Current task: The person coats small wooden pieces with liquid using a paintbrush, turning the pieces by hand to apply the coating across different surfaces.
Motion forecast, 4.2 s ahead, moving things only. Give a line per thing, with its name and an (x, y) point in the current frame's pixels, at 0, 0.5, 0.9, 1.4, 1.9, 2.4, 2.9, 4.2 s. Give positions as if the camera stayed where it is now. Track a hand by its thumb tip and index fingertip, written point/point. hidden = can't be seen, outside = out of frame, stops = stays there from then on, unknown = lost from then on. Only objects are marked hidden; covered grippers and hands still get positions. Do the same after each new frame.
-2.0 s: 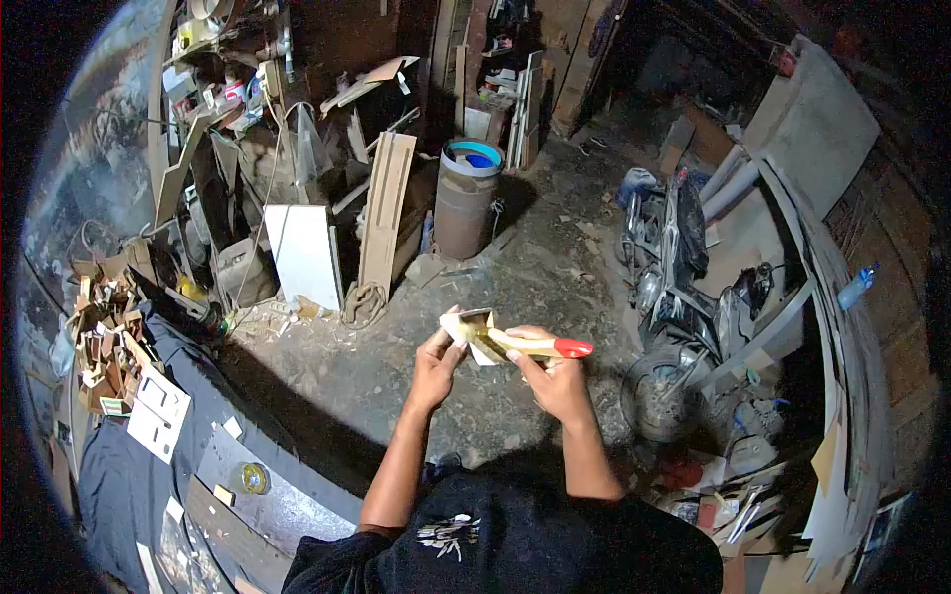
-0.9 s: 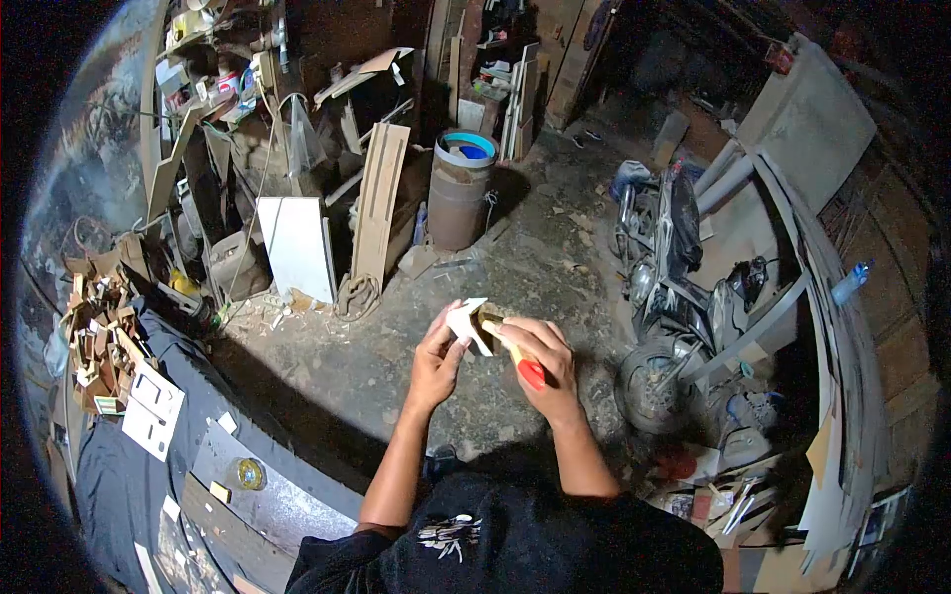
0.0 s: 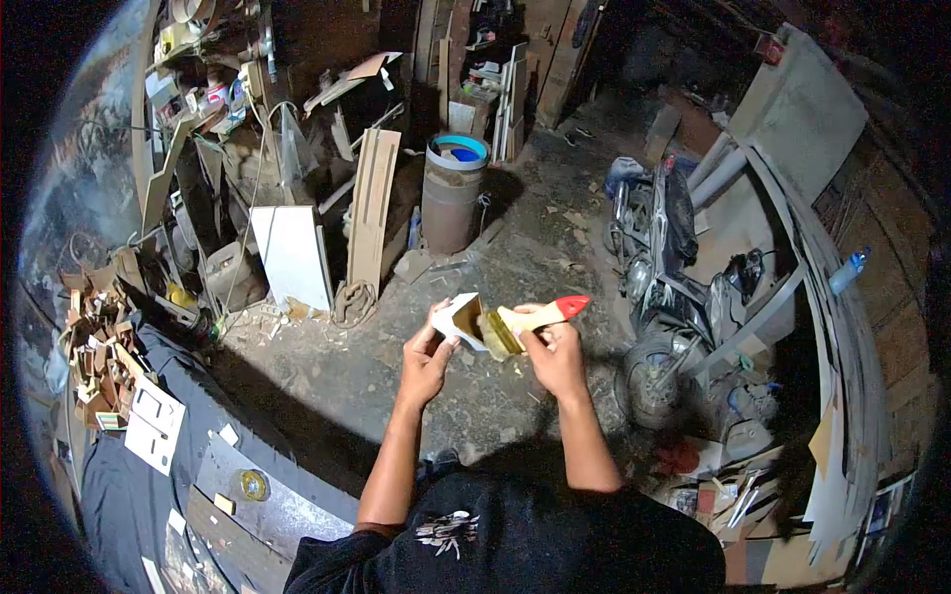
small angular wooden piece: (461, 321) (475, 335) (476, 351) (470, 341) (466, 339) (471, 336) (469, 358) (474, 339)
left hand: (455, 340)/(451, 307) (467, 336)/(473, 320) (468, 347)/(478, 338) (464, 338)/(469, 324) (461, 345)/(464, 325) (465, 339)/(469, 323) (452, 351)/(462, 348) (464, 348)/(465, 323)
right hand: (518, 330)/(517, 311) (514, 333)/(512, 317) (519, 328)/(521, 309) (520, 330)/(522, 314) (516, 335)/(521, 317) (515, 334)/(519, 314) (505, 346)/(501, 332) (518, 342)/(519, 324)

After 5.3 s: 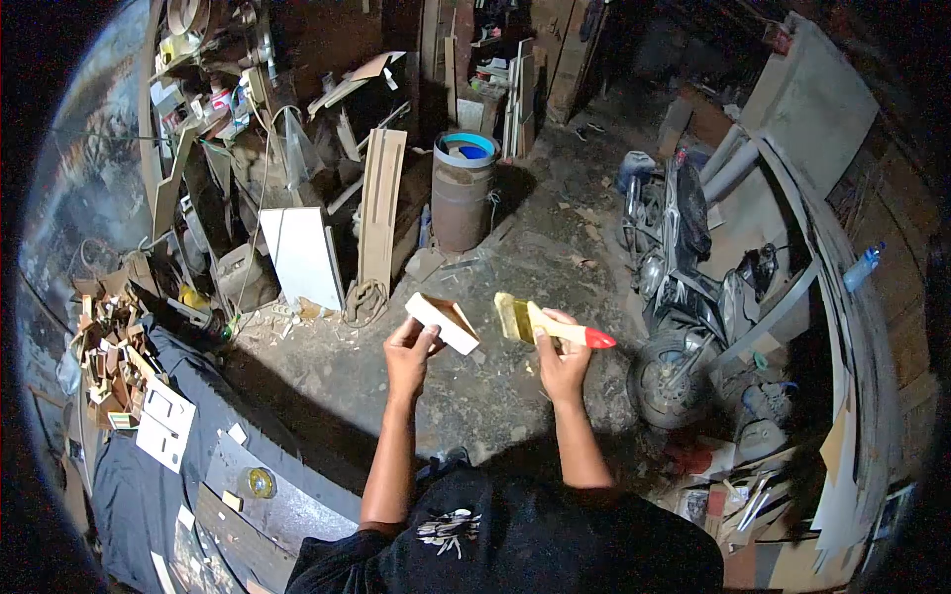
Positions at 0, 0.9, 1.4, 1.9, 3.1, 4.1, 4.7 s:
paintbrush with red-tipped handle: (550, 327) (541, 339) (549, 335) (524, 327) stops
small angular wooden piece: (443, 321) (450, 330) stops
left hand: (434, 325)/(433, 313) (454, 339)/(440, 321) (459, 352)/(433, 317) (462, 358)/(440, 307) (463, 351)/(435, 302) (460, 355)/(440, 305) (455, 355)/(433, 306)
right hand: (538, 329)/(545, 311) (526, 343)/(536, 325) (538, 336)/(548, 319) (512, 335)/(517, 316) (502, 342)/(508, 322) (507, 342)/(510, 325) (518, 342)/(520, 328)

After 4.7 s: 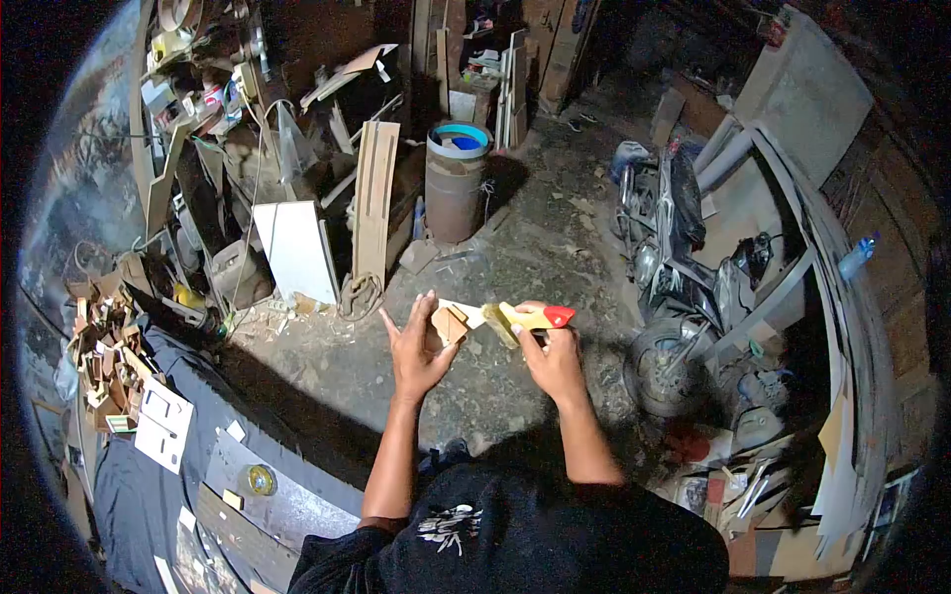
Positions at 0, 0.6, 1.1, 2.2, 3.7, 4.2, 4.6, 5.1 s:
paintbrush with red-tipped handle: (523, 319) (516, 316) (521, 318) (572, 322) (513, 320) (510, 318) (502, 319) (497, 315)
small angular wooden piece: (455, 319) (465, 325) (461, 329) (442, 337) (453, 299) (449, 297) (446, 295) (442, 292)
left hand: (455, 343)/(432, 294) (470, 347)/(451, 298) (468, 350)/(442, 304) (438, 345)/(421, 341) (448, 307)/(475, 323) (442, 307)/(471, 322) stops
right hand: (519, 328)/(520, 313) (504, 326)/(508, 308) (508, 326)/(512, 309) (566, 323)/(573, 310) (514, 324)/(512, 314) (508, 319)/(505, 306) (506, 323)/(499, 307) (496, 315)/(493, 302)

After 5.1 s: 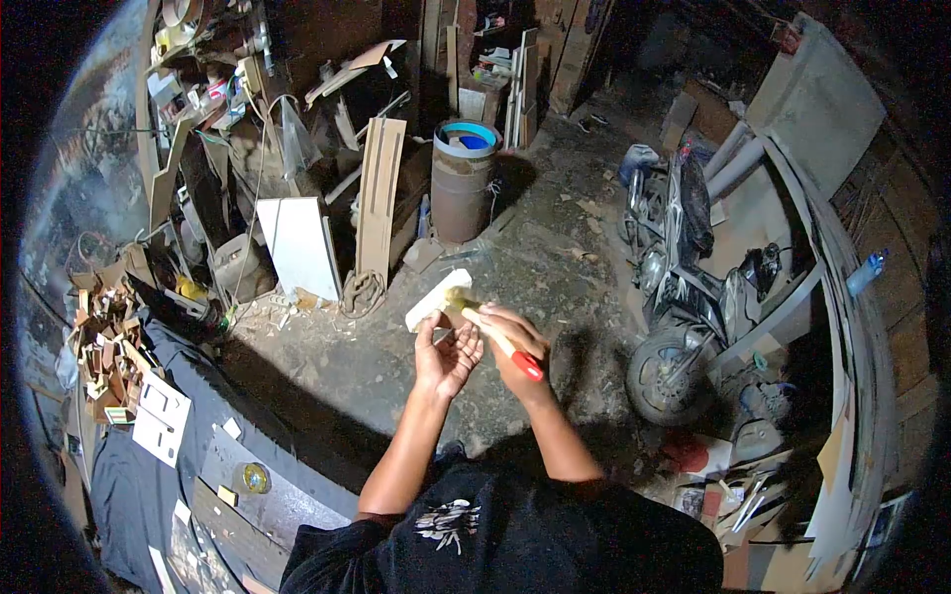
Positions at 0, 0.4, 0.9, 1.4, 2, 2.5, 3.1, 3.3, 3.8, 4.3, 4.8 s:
paintbrush with red-tipped handle: (492, 331) (491, 327) (479, 331) (483, 337) (485, 327) (486, 343) (486, 335) (502, 329) (513, 330) (510, 339) (518, 335)
small angular wooden piece: (438, 301) (428, 305) (417, 312) (425, 310) (415, 309) (420, 304) (418, 305) (410, 305) (410, 315) (426, 318) (449, 320)
left hand: (431, 314)/(462, 328) (420, 317)/(452, 330) (411, 322)/(443, 335) (419, 323)/(449, 337) (410, 323)/(438, 335) (412, 320)/(441, 332) (413, 321)/(436, 334) (414, 322)/(421, 335) (420, 339)/(388, 329) (428, 339)/(403, 315) (448, 350)/(425, 319)
right hand: (492, 330)/(488, 318) (491, 331)/(487, 316) (482, 334)/(480, 319) (485, 335)/(479, 319) (488, 337)/(484, 321) (484, 344)/(484, 332) (484, 342)/(480, 327) (500, 338)/(497, 323) (505, 338)/(506, 321) (496, 343)/(500, 323) (514, 342)/(515, 326)

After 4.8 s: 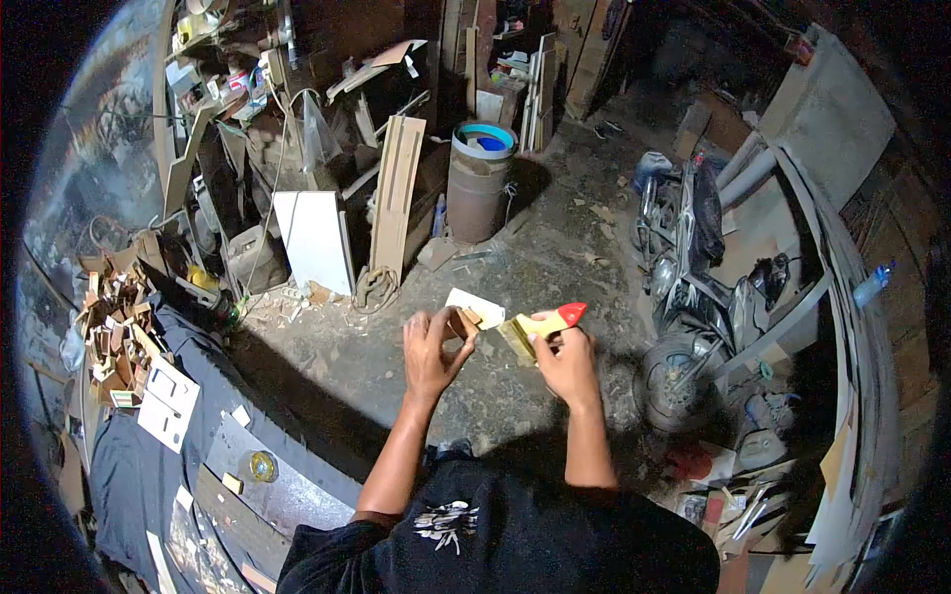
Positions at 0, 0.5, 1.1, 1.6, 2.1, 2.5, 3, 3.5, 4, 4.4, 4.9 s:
paintbrush with red-tipped handle: (539, 328) (548, 316) (584, 310) (562, 315) (567, 317) (570, 316) (561, 319) (544, 326) (545, 320) (543, 320) (543, 331)
small angular wooden piece: (473, 312) (499, 325) (463, 306) (469, 310) (458, 310) (464, 315) (468, 308) (485, 299) (481, 293) (478, 294) (460, 299)
left hand: (469, 341)/(449, 310) (496, 353)/(487, 329) (453, 319)/(439, 299) (445, 322)/(449, 308) (445, 326)/(445, 309) (457, 330)/(444, 304) (465, 329)/(455, 306) (473, 337)/(479, 309) (479, 327)/(480, 305) (478, 331)/(483, 308) (454, 322)/(433, 281)
right hand: (535, 335)/(537, 320) (546, 322)/(544, 306) (572, 309)/(583, 294) (550, 317)/(560, 300) (556, 319)/(565, 303) (558, 317)/(567, 301) (549, 323)/(554, 305) (534, 333)/(536, 317) (533, 328)/(537, 311) (531, 327)/(539, 308) (530, 337)/(535, 321)

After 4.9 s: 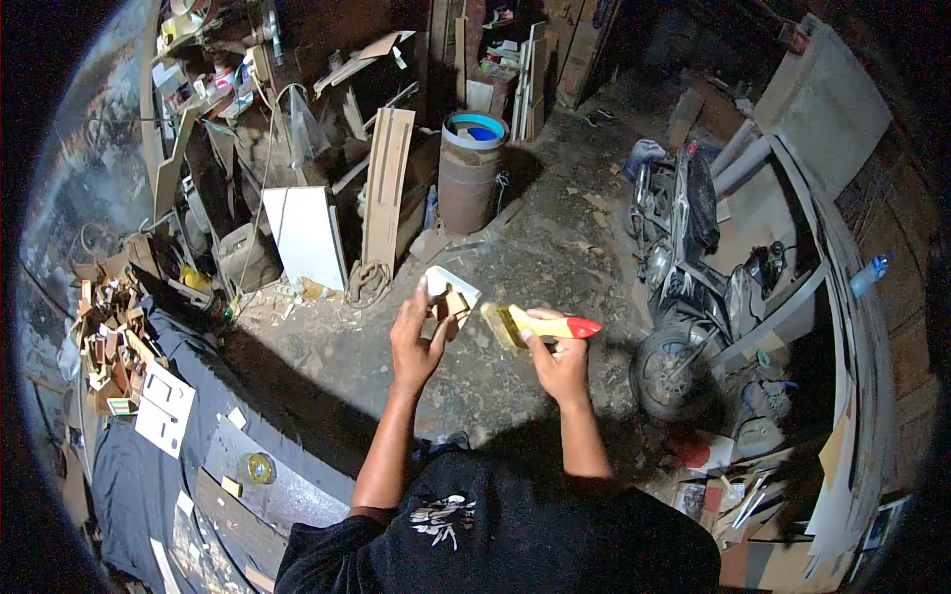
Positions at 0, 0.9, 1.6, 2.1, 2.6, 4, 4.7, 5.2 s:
paintbrush with red-tipped handle: (536, 327) (549, 319) (554, 318) (555, 319) (529, 334) (526, 340) (528, 329) (527, 330)
small angular wooden piece: (450, 296) (468, 318) (472, 321) (477, 319) (471, 309) (458, 302) (473, 312) (473, 317)
left hand: (445, 319)/(422, 278) (466, 331)/(437, 293) (469, 344)/(459, 301) (476, 340)/(467, 307) (473, 332)/(457, 299) (462, 327)/(450, 292) (475, 340)/(468, 305) (473, 345)/(464, 308)
right hand: (523, 333)/(528, 316) (544, 321)/(549, 308) (550, 318)/(555, 305) (547, 319)/(552, 306) (521, 339)/(525, 323) (519, 343)/(522, 330) (518, 331)/(523, 317) (516, 334)/(521, 321)

